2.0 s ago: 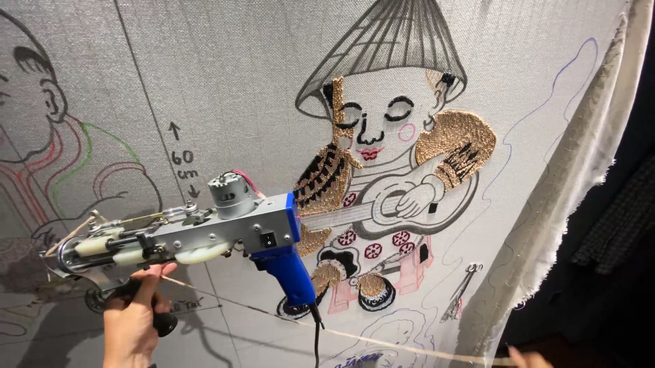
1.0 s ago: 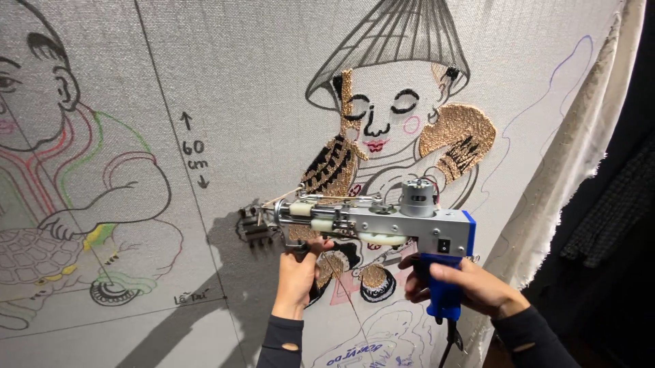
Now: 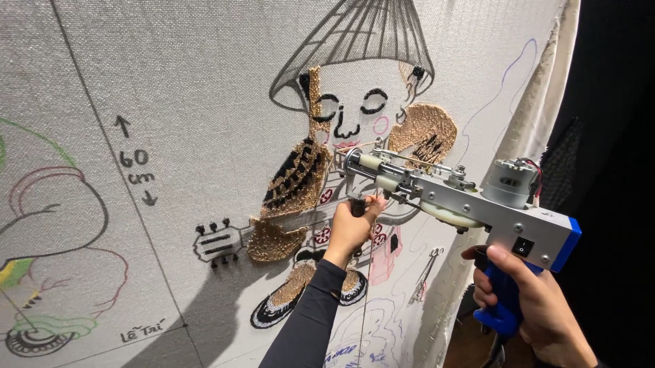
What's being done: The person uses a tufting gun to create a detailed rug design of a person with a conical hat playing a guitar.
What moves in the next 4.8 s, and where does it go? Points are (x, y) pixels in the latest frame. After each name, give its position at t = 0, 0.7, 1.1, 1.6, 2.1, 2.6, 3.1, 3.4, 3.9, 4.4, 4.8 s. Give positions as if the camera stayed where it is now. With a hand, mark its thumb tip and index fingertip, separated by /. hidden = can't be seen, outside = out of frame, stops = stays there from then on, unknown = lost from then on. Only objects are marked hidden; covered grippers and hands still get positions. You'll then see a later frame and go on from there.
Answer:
silver and blue tufting gun: (463, 206) (453, 199) (430, 198) (416, 208) (419, 207) (424, 206) (455, 216) (462, 208) (464, 211) (450, 218) (449, 217)
beige yarn strand: (366, 291) (360, 292) (353, 293) (343, 294) (349, 280) (354, 285) (363, 292) (366, 291) (377, 293) (361, 295) (360, 296)
left hand: (382, 201)/(381, 207) (379, 199)/(377, 202) (367, 192)/(363, 201) (357, 194)/(353, 195) (357, 191)/(355, 190) (359, 194)/(354, 193) (375, 201)/(379, 206) (381, 199)/(380, 203) (321, 153)/(334, 155) (351, 209)/(359, 210) (366, 217)/(371, 208)
right hand: (492, 247)/(469, 258) (477, 241)/(461, 252) (447, 243)/(438, 248) (421, 250)/(414, 257) (422, 248)/(414, 259) (427, 247)/(412, 254) (477, 257)/(452, 264) (492, 257)/(459, 257) (495, 260)/(463, 264) (479, 263)/(454, 269) (475, 260)/(453, 267)

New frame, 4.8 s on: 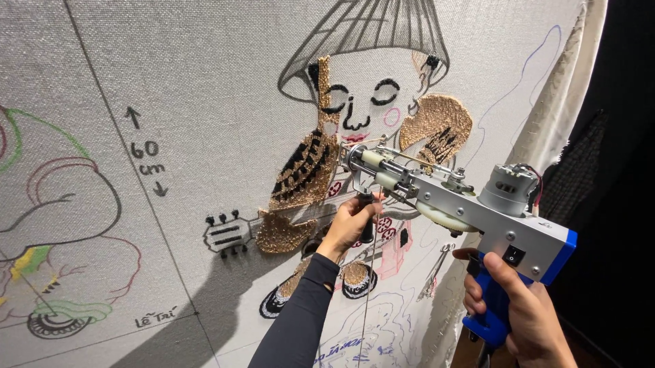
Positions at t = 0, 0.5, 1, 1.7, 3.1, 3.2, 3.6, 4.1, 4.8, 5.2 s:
silver and blue tufting gun: (463, 210) (463, 209) (442, 204) (421, 203) (469, 204) (471, 204) (468, 202) (459, 205) (441, 213) (430, 212)
beige yarn strand: (368, 286) (368, 287) (361, 285) (352, 278) (372, 276) (371, 276) (378, 269) (375, 271) (356, 287) (355, 290)
left hand: (377, 207)/(382, 198) (378, 207)/(380, 201) (375, 195)/(374, 197) (362, 190)/(358, 192) (386, 193)/(387, 199) (387, 192)/(387, 196) (331, 139)/(316, 136) (312, 148)/(313, 152) (376, 206)/(369, 204) (372, 205)/(366, 200)
right hand: (489, 254)/(465, 261) (488, 252)/(463, 260) (456, 245)/(443, 252) (432, 246)/(422, 257) (501, 255)/(469, 251) (505, 253)/(467, 252) (505, 253)/(464, 252) (491, 256)/(468, 251) (475, 259)/(465, 250) (456, 252)/(441, 256)

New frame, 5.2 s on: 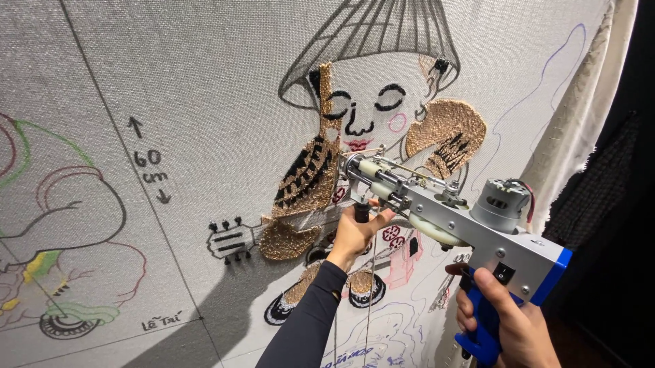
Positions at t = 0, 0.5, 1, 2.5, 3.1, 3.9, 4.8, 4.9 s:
silver and blue tufting gun: (452, 223) (420, 229) (418, 226) (430, 220) (434, 220) (482, 225) (458, 225) (457, 226)
beige yarn strand: (370, 302) (363, 299) (357, 298) (372, 297) (353, 297) (386, 294) (378, 288) (377, 288)
left hand: (390, 214)/(384, 208) (371, 210)/(364, 209) (368, 207)/(359, 206) (373, 198)/(362, 200) (371, 201)/(361, 197) (397, 210)/(394, 210) (309, 155)/(309, 157) (317, 164)/(318, 171)
right hand: (480, 269)/(464, 271) (430, 280)/(430, 278) (427, 281)/(418, 286) (434, 267)/(422, 279) (444, 269)/(424, 275) (520, 286)/(471, 278) (497, 285)/(461, 279) (495, 284)/(458, 277)

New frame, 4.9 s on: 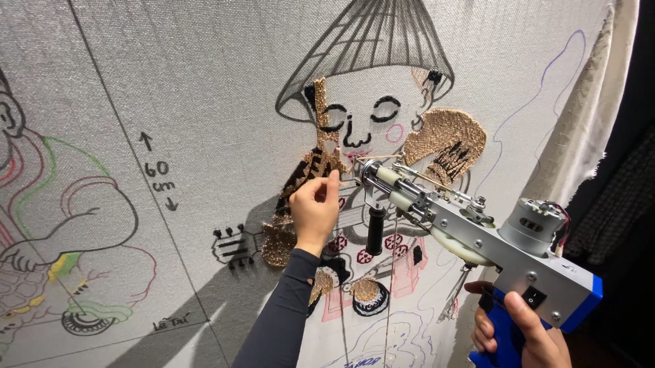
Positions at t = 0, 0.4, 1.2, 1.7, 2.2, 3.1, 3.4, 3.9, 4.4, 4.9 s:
silver and blue tufting gun: (473, 235) (467, 235) (443, 226) (431, 227) (434, 222) (434, 214) (437, 208) (451, 208) (505, 219) (507, 221)
beige yarn strand: (392, 296) (384, 299) (376, 305) (371, 302) (379, 298) (368, 288) (379, 281) (382, 281) (397, 289) (411, 290)
left hand: (333, 173)/(334, 180) (372, 211)/(367, 209) (395, 220)/(382, 213) (390, 216)/(381, 213) (389, 207)/(379, 204) (387, 198)/(375, 199) (387, 192)/(380, 194) (388, 189)/(382, 182) (411, 202)/(413, 200) (330, 157)/(350, 166)
right hand: (513, 295)/(475, 287) (505, 292)/(475, 287) (462, 273)/(450, 273) (445, 276)/(435, 284) (444, 269)/(436, 280) (442, 265)/(436, 276) (446, 262)/(438, 272) (464, 259)/(447, 264) (550, 282)/(493, 273) (559, 287)/(498, 278)

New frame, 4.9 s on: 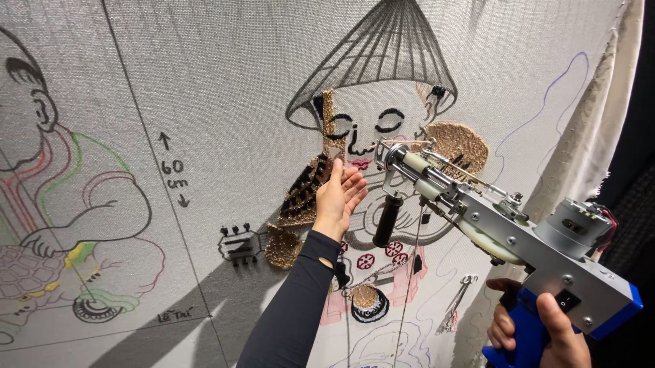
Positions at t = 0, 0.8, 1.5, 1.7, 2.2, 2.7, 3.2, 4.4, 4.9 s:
silver and blue tufting gun: (504, 229) (490, 241) (484, 242) (485, 242) (476, 246) (473, 243) (437, 234) (438, 233) (442, 230)
beige yarn strand: (408, 291) (399, 294) (399, 291) (400, 292) (390, 301) (384, 302) (379, 304) (389, 295) (394, 293)
left hand: (337, 160)/(356, 170) (353, 144)/(346, 142) (331, 136)/(331, 140) (340, 148)/(342, 158) (400, 230)/(397, 226) (406, 229)/(399, 230) (394, 224)/(382, 223) (391, 216)/(385, 215) (392, 214)/(383, 216)
right hand: (549, 294)/(493, 284) (532, 295)/(488, 289) (526, 297)/(484, 290) (526, 297)/(484, 291) (512, 294)/(477, 290) (506, 291)/(480, 289) (448, 280)/(439, 281) (446, 282)/(441, 291) (451, 280)/(443, 290)

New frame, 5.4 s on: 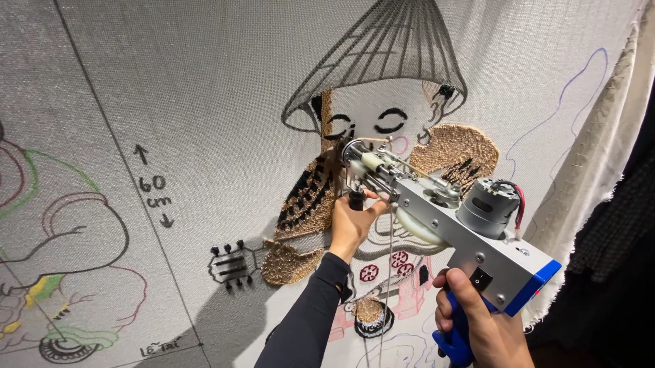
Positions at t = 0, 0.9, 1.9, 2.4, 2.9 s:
silver and blue tufting gun: (442, 221) (486, 221) (403, 290) (177, 271) (120, 305)
beige yarn strand: (389, 291) (383, 296) (330, 348) (230, 355) outside
left hand: (385, 202)/(380, 205) (404, 208)/(405, 212) (326, 294)/(334, 296) (126, 315)/(138, 317) (88, 357)/(106, 352)
right hand: (451, 272)/(441, 284) (523, 285)/(477, 278) (438, 305)/(392, 298) unknown

